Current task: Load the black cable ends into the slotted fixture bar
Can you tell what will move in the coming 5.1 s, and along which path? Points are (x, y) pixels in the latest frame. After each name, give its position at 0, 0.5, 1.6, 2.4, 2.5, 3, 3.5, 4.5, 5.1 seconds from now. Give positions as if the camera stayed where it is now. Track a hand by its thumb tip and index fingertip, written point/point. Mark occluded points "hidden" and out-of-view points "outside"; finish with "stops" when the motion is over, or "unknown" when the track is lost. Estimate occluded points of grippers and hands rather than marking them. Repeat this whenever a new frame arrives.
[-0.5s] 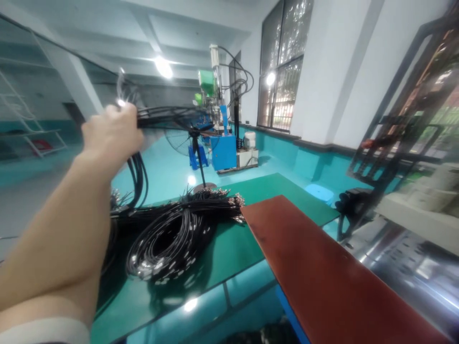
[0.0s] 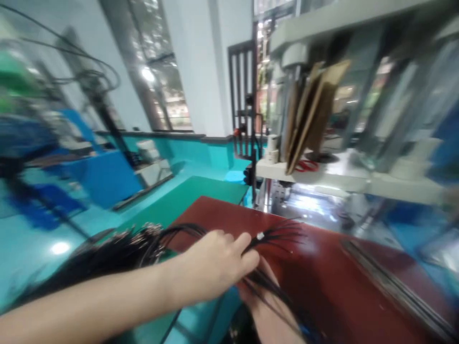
looped bundle of black cables with metal ends: (204, 239) (254, 236) (267, 244) (264, 240) (264, 239) (266, 242) stops
slotted metal fixture bar: (399, 276) (399, 276) (399, 276) (378, 281) (376, 281) (361, 258) (355, 254) (354, 252) (361, 257)
left hand: (240, 260)/(245, 259) (278, 293)/(293, 274) (366, 293)/(360, 296) (347, 263)/(335, 264) (345, 261)/(332, 261) (350, 268)/(339, 270) (352, 280)/(342, 279) (353, 282)/(343, 282) (347, 264)/(335, 260)

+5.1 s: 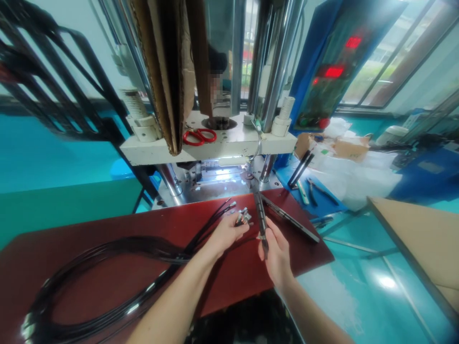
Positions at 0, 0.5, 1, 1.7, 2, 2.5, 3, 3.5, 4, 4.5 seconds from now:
slotted metal fixture bar: (260, 218) (256, 216) (256, 217) (252, 217) (253, 217) (251, 219) (250, 219) (251, 218) (246, 220) (245, 220)
left hand: (253, 224)/(245, 225) (254, 230)/(250, 236) (249, 218)/(243, 223) (252, 226)/(247, 231) (248, 219)/(247, 222) (246, 220)/(243, 230) (246, 220)/(242, 228) (235, 206)/(234, 212) (241, 217)/(236, 226) (239, 217)/(236, 226)
right hand: (267, 228)/(264, 218) (262, 229)/(260, 218) (264, 230)/(261, 218) (260, 231)/(258, 220) (260, 229)/(257, 219) (260, 231)/(257, 221) (259, 232)/(256, 221) (260, 231)/(257, 221) (257, 234)/(254, 223) (256, 234)/(254, 223)

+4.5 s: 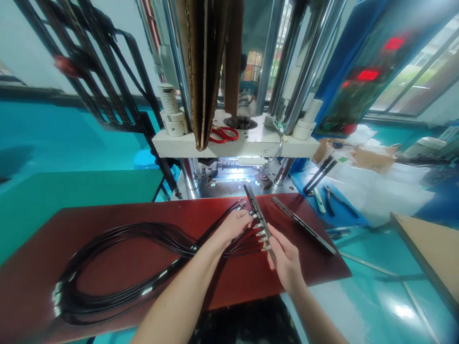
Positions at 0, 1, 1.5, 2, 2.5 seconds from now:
slotted metal fixture bar: (260, 221) (267, 228) (264, 229) stops
left hand: (253, 217)/(250, 226) (252, 210)/(247, 214) (252, 220)/(249, 225) (252, 216)/(250, 224) (249, 214)/(244, 210)
right hand: (270, 237)/(267, 225) (278, 243)/(273, 230) (277, 246)/(271, 232) stops

